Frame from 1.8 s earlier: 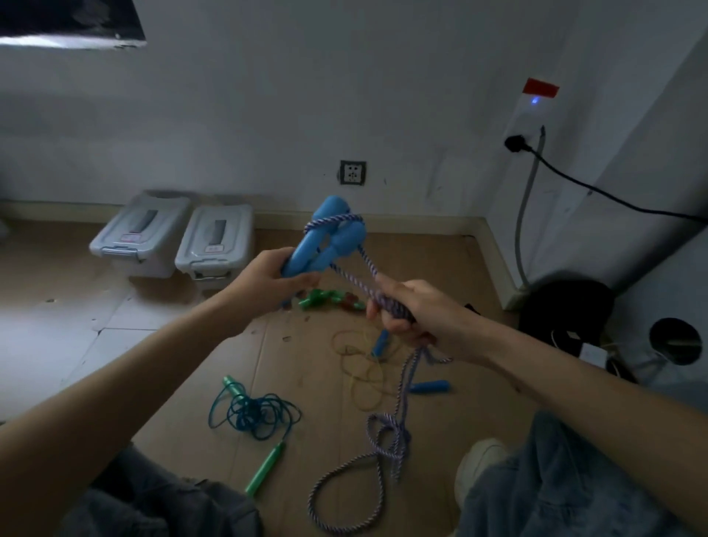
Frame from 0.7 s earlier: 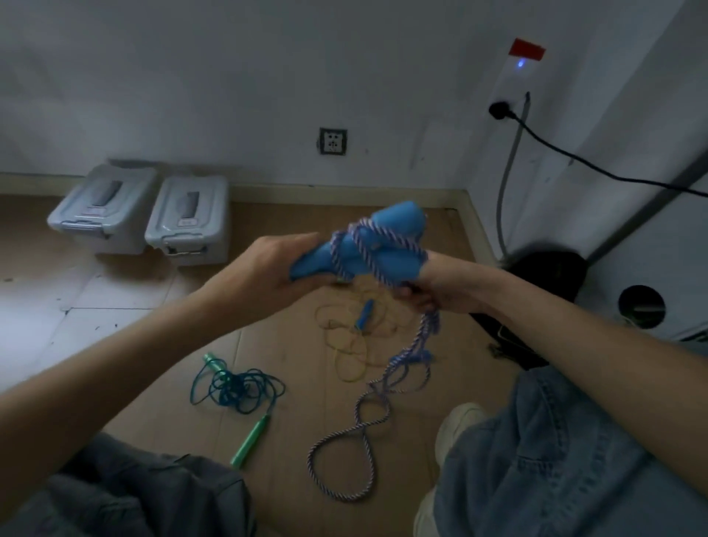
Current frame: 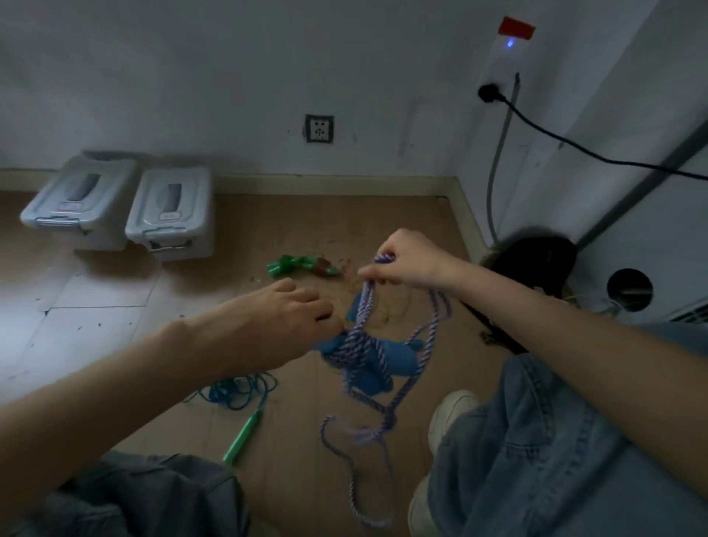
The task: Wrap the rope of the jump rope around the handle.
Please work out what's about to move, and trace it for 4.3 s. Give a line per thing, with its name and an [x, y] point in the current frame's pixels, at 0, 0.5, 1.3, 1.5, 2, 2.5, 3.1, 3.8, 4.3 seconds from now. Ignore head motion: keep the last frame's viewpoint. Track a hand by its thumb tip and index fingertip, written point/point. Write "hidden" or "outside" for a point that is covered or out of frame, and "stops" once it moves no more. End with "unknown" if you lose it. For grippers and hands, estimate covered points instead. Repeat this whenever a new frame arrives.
striped jump rope with light blue handles: [360, 352] [333, 202] [329, 374] [364, 320] [296, 288] [369, 270] [327, 284] [336, 217] [283, 234]
left hand: [297, 359]/[325, 340] [318, 244]/[335, 201] [298, 342]/[317, 330] [325, 317]/[335, 299] [271, 307]/[264, 282] [334, 306]/[349, 269] [302, 307]/[317, 295] [307, 251]/[327, 237] [270, 252]/[257, 240]
right hand: [354, 273]/[384, 283] [340, 266]/[323, 289] [360, 201]/[370, 227] [396, 232]/[407, 250] [338, 241]/[375, 270] [380, 281]/[388, 284] [357, 228]/[339, 218] [331, 261]/[318, 278] [338, 299]/[362, 328]

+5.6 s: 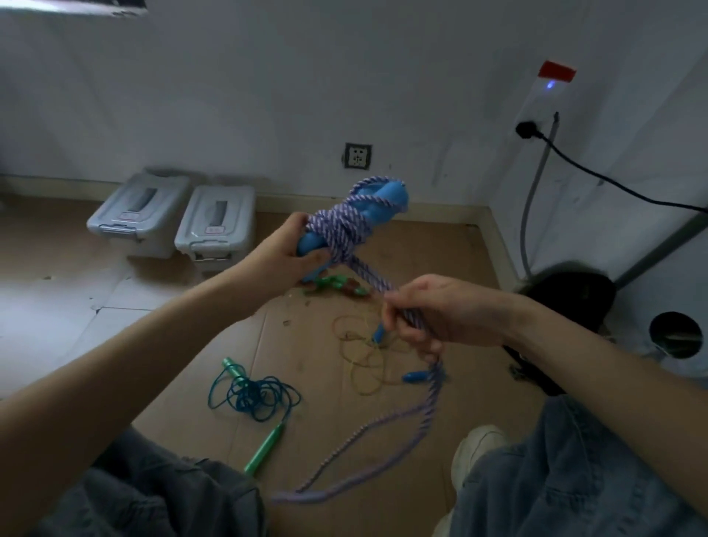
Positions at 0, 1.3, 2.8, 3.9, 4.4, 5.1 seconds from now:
striped jump rope with light blue handles: [343, 227] [391, 338] [369, 291] [367, 273] [369, 295] [365, 297]
left hand: [329, 251]/[326, 225] [350, 342]/[384, 305] [380, 288]/[380, 282] [378, 283]/[359, 237] [375, 306]/[374, 263] [365, 321]/[366, 261]
right hand: [385, 292]/[388, 322] [385, 277]/[409, 297] [408, 232]/[397, 244] [394, 253]/[392, 242] [404, 274]/[403, 262] [403, 284]/[398, 290]

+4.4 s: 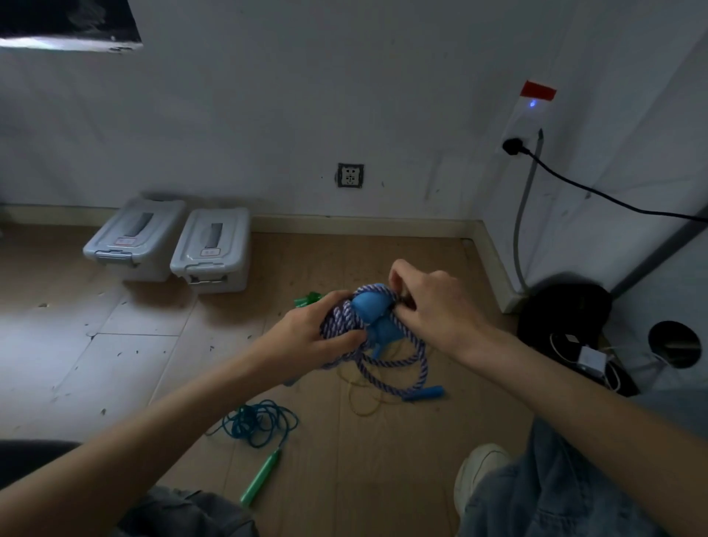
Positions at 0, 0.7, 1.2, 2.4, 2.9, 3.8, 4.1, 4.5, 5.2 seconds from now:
striped jump rope with light blue handles: [356, 321] [355, 325] [335, 319] [319, 313] [319, 326] stops
teal jump rope with green handles: [254, 422] [254, 422] [254, 422] [254, 422] [258, 414] [368, 244] [364, 241] [377, 268] [376, 239]
left hand: [365, 330]/[363, 287] [354, 347]/[354, 286] [333, 327]/[321, 293] [308, 342]/[306, 313] [255, 424]/[264, 398] [321, 250]/[329, 266] [314, 251]/[327, 262] [374, 285]/[373, 266] [281, 232]/[282, 227]
right hand: [393, 296]/[392, 285] [391, 308]/[388, 313] [359, 296]/[369, 304] [361, 322]/[363, 325] [324, 362]/[320, 359] [410, 233]/[395, 241] [413, 239]/[396, 247] [390, 233]/[378, 257] [487, 199]/[475, 218]

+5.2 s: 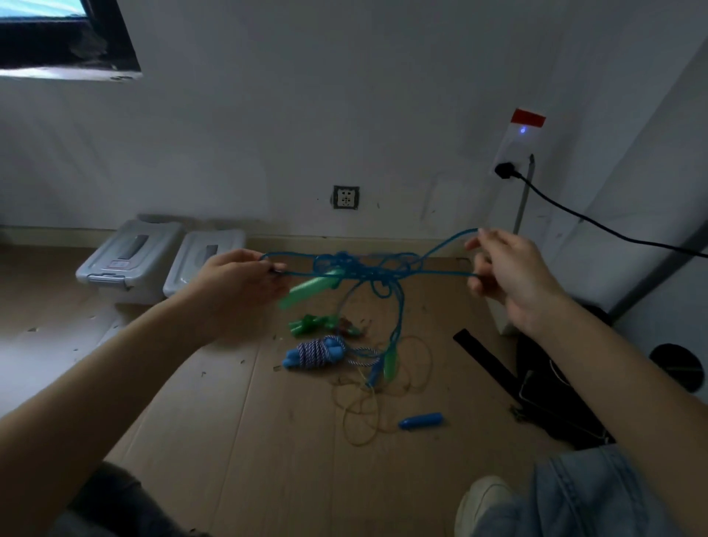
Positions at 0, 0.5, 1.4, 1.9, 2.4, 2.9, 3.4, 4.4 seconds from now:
teal jump rope with green handles: [365, 271] [395, 325] [352, 313] [354, 304] [344, 311] [351, 284] [352, 299] [375, 315]
left hand: [270, 262]/[271, 258] [389, 339]/[391, 294] [353, 294]/[355, 297] [331, 282]/[331, 290] [342, 298]/[353, 280] [363, 289]/[356, 289] [335, 313]/[347, 304] [340, 280]/[327, 273]
right hand: [478, 228]/[466, 248] [414, 228]/[391, 241] [364, 303]/[360, 297] [391, 296]/[387, 292] [347, 322]/[341, 294] [365, 290]/[373, 282] [363, 312]/[362, 291] [366, 299]/[377, 298]

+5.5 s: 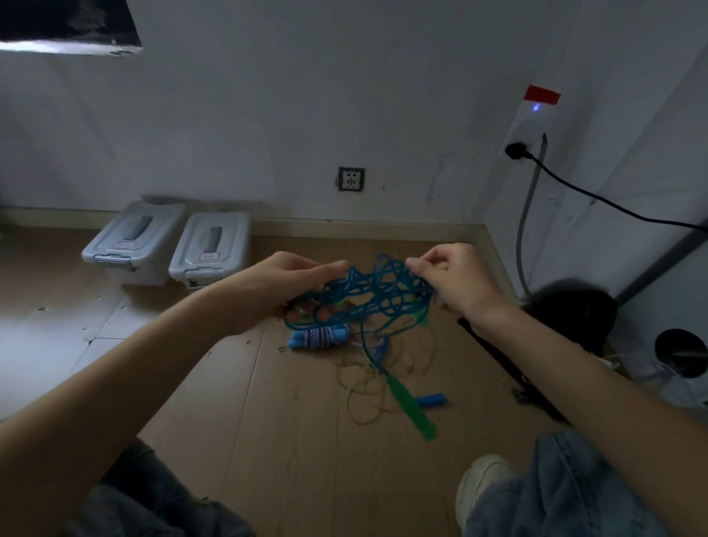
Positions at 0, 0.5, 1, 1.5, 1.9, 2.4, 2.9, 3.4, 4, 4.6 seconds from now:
teal jump rope with green handles: [371, 296] [338, 310] [360, 317] [365, 300] [356, 292] [351, 333] [369, 313] [365, 307] [375, 321] [352, 339]
left hand: [352, 273]/[349, 291] [342, 260]/[344, 277] [336, 265]/[344, 283] [330, 277]/[317, 301] [343, 312]/[326, 310] [344, 322]/[328, 312] [334, 318]/[325, 326] [356, 287]/[364, 264] [360, 307]/[360, 309] [351, 277]/[352, 296]
right hand: [405, 258]/[413, 273] [351, 283]/[342, 287] [369, 321]/[370, 312] [390, 271]/[398, 282] [382, 286]/[381, 286] [358, 308]/[350, 334] [386, 303]/[385, 302] [370, 290]/[360, 273] [383, 295]/[392, 282] [370, 289]/[365, 277]

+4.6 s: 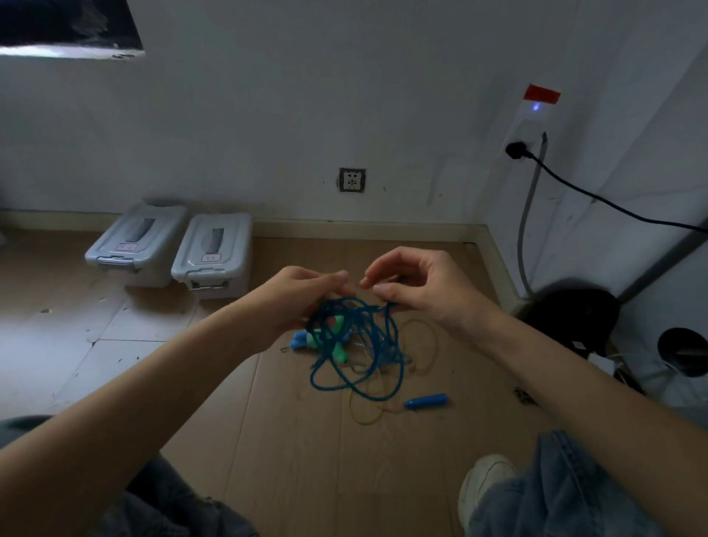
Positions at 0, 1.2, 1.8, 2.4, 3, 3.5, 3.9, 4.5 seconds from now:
teal jump rope with green handles: [354, 338] [381, 333] [364, 343] [324, 357] [313, 300] [294, 296] [420, 351] [339, 310]
left hand: [352, 276]/[353, 295] [359, 315]/[361, 300] [358, 331]/[357, 328] [333, 305]/[322, 330] [334, 207]/[325, 243] [265, 218]/[268, 244] [371, 322]/[380, 300] [318, 265]/[320, 285]
right hand: [371, 288]/[366, 276] [373, 298]/[383, 297] [376, 304]/[368, 296] [434, 251]/[430, 253] [334, 376]/[315, 334] [396, 337]/[405, 342] [374, 253]/[355, 264] [420, 295]/[405, 288]

